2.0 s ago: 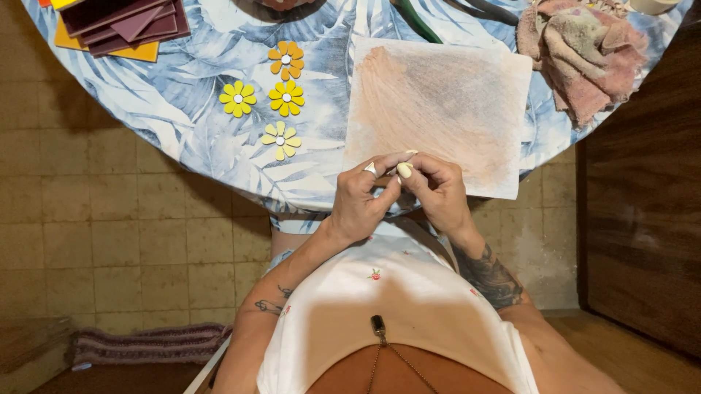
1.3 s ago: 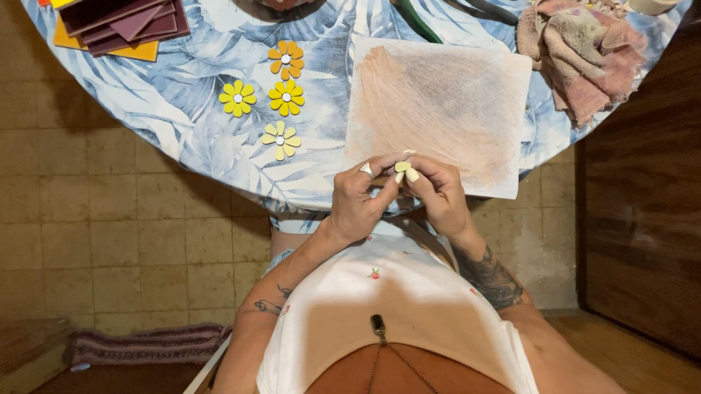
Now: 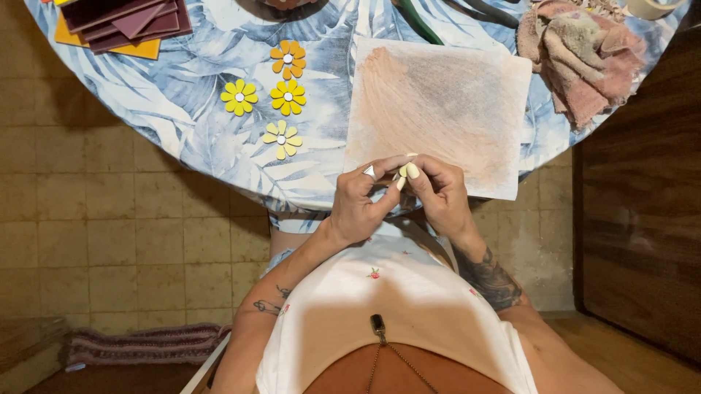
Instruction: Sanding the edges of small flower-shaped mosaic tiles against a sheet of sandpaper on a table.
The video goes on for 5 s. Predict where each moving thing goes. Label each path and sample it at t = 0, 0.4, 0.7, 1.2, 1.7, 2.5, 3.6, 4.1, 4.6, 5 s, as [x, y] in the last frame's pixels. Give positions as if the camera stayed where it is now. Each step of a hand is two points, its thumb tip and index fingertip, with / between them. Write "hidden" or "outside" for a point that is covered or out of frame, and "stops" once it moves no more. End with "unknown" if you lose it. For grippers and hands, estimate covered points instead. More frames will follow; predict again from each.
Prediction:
pale yellow petal-shaped tile: [403, 172] [406, 173] [405, 171] [339, 166] [274, 161] [249, 147] [250, 139] [249, 138] [255, 146] [259, 152]
left hand: [402, 183]/[408, 160] [407, 184]/[409, 165] [406, 183]/[408, 164] [402, 176]/[402, 163] [266, 166]/[265, 166] [248, 157]/[237, 147] [247, 150]/[236, 141] [247, 150]/[236, 138] [259, 151]/[248, 139] [259, 149]/[249, 140]
right hand: [403, 167]/[399, 189] [413, 161]/[409, 188] [422, 157]/[410, 183] [401, 166]/[397, 178] [330, 179]/[329, 170] [292, 186]/[293, 176] [295, 191]/[298, 183] [299, 191]/[302, 183] [286, 189]/[292, 181] [295, 190]/[298, 182]

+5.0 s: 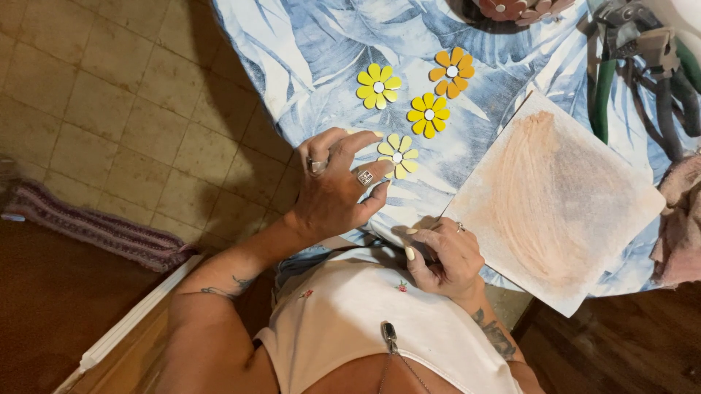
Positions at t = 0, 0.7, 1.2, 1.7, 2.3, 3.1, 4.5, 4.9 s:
pale yellow petal-shaped tile: [384, 181] [385, 195] [463, 281] [541, 295] [533, 280] [561, 277] hidden hidden
left hand: [385, 176]/[386, 168] [381, 196]/[384, 188] [471, 285]/[465, 282] [545, 307]/[563, 289] [530, 304]/[544, 278] [489, 315]/[523, 292] [475, 308]/[527, 291] [475, 305]/[529, 291]
right hand: [409, 248]/[411, 236] [409, 250]/[410, 239] [472, 282]/[452, 282] [547, 288]/[525, 286] [544, 282]/[525, 294] [563, 281]/[576, 287] [538, 227]/[538, 228] [530, 210]/[530, 213]

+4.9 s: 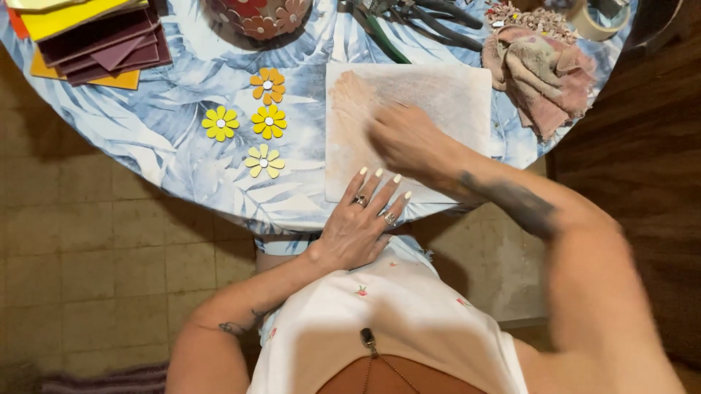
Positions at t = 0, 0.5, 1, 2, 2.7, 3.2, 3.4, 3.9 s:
left hand: [389, 237]/[409, 197] [390, 240]/[407, 199] [400, 194]/[406, 165] [410, 227]/[403, 192] [385, 240]/[397, 196] stops
right hand: [375, 138]/[379, 140] [510, 185]/[507, 184] [422, 183]/[428, 201] [423, 175]/[427, 180] [355, 138]/[367, 136] [346, 119]/[355, 121] [370, 142]/[379, 142] [343, 119]/[348, 119]

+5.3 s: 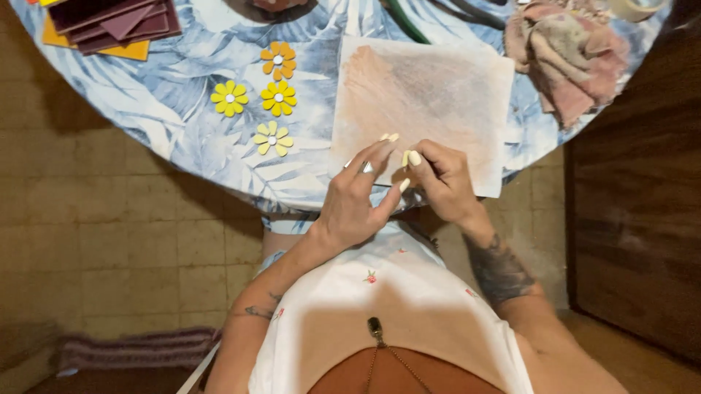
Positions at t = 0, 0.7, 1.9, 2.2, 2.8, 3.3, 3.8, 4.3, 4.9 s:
pale yellow petal-shaped tile: [405, 159] [389, 166] hidden hidden hidden [403, 136] [396, 126] [400, 137] [390, 143]
left hand: [401, 184]/[396, 145] [386, 176]/[384, 163] [370, 220]/[364, 182] [367, 218]/[361, 180] [369, 216]/[363, 181] [387, 151]/[392, 119] [384, 136]/[395, 110] [387, 151]/[393, 118] [388, 156]/[383, 138]
right hand: [412, 156]/[407, 168] [397, 158]/[398, 183] [341, 154]/[354, 153] [449, 173]/[453, 174] [476, 170]/[482, 174] [413, 131]/[401, 151] [404, 119]/[394, 143] [406, 125]/[405, 146] [393, 140]/[397, 165]

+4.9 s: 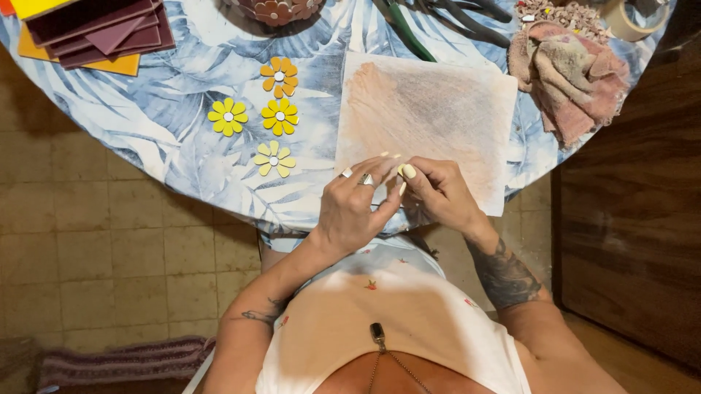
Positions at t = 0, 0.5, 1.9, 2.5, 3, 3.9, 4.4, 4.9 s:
pale yellow petal-shaped tile: [401, 171] hidden [434, 158] [416, 168] [415, 171] [413, 177] [408, 179] hidden
left hand: [401, 186]/[396, 168] [389, 232]/[389, 183] [408, 212]/[399, 172] [411, 182]/[407, 169] [389, 213]/[384, 175] [396, 198]/[392, 168] [402, 187]/[401, 172] [386, 246]/[391, 201]
right hand: [405, 169]/[407, 193] [398, 170]/[405, 167] [452, 163]/[459, 177] [421, 168]/[432, 185] [380, 130]/[392, 127] [420, 175]/[428, 191] [416, 172]/[417, 188] [436, 198]/[441, 195]

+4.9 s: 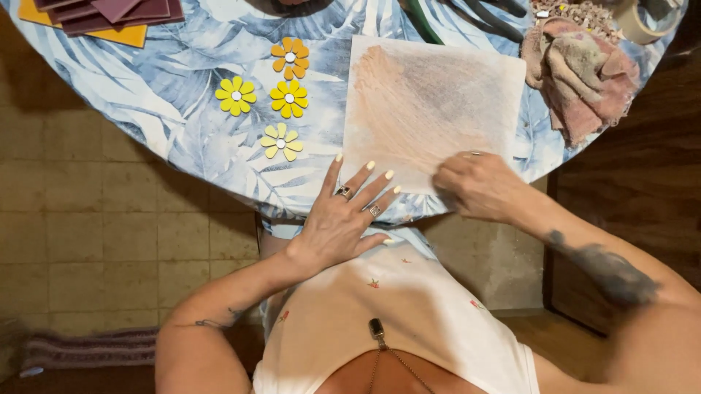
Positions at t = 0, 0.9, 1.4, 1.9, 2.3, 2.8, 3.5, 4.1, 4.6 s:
left hand: [390, 236]/[398, 190] [393, 237]/[395, 190] [410, 182]/[402, 174] [407, 198]/[398, 182] [383, 238]/[386, 192] [383, 243]/[388, 191] [414, 178]/[416, 159] [405, 213]/[399, 185] [382, 238]/[387, 189]
right hand: [442, 191]/[447, 188] [436, 180]/[446, 175] [417, 170]/[423, 185] [428, 175]/[434, 180] [383, 170]/[390, 165] [447, 180]/[450, 176] [424, 162]/[425, 175] [442, 180]/[446, 177] [364, 102]/[374, 108]

